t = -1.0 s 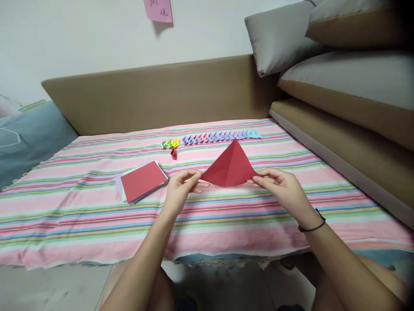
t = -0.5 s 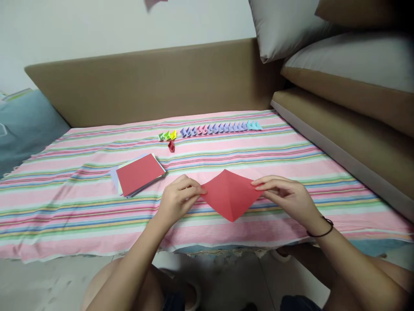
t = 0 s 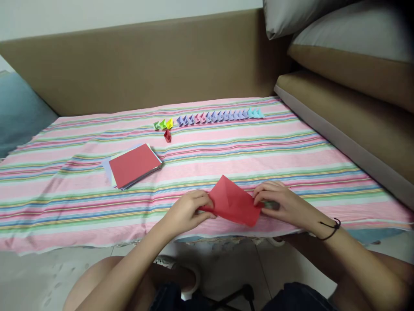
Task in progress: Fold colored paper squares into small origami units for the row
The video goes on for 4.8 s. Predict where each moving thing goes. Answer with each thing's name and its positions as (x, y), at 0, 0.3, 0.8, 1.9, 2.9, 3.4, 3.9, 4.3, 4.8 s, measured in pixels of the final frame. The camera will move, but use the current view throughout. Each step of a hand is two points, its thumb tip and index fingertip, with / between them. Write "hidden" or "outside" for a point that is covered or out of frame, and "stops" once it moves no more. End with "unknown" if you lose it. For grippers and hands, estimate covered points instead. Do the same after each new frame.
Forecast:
red paper square: (232, 203) (228, 195) (224, 201) (231, 169) (236, 169) (232, 170) (222, 166) stops
left hand: (216, 214)/(214, 214) (216, 202)/(210, 211) (221, 179)/(222, 175) (223, 161)/(218, 163) (221, 162)/(219, 169) (219, 161)/(219, 167) (210, 156)/(210, 161) (210, 156)/(210, 160) (212, 157)/(210, 164)
right hand: (258, 209)/(256, 208) (246, 202)/(249, 206) (239, 194)/(238, 197) (234, 172)/(235, 153) (237, 174)/(238, 159) (236, 173)/(236, 158) (234, 172)/(230, 176) stops

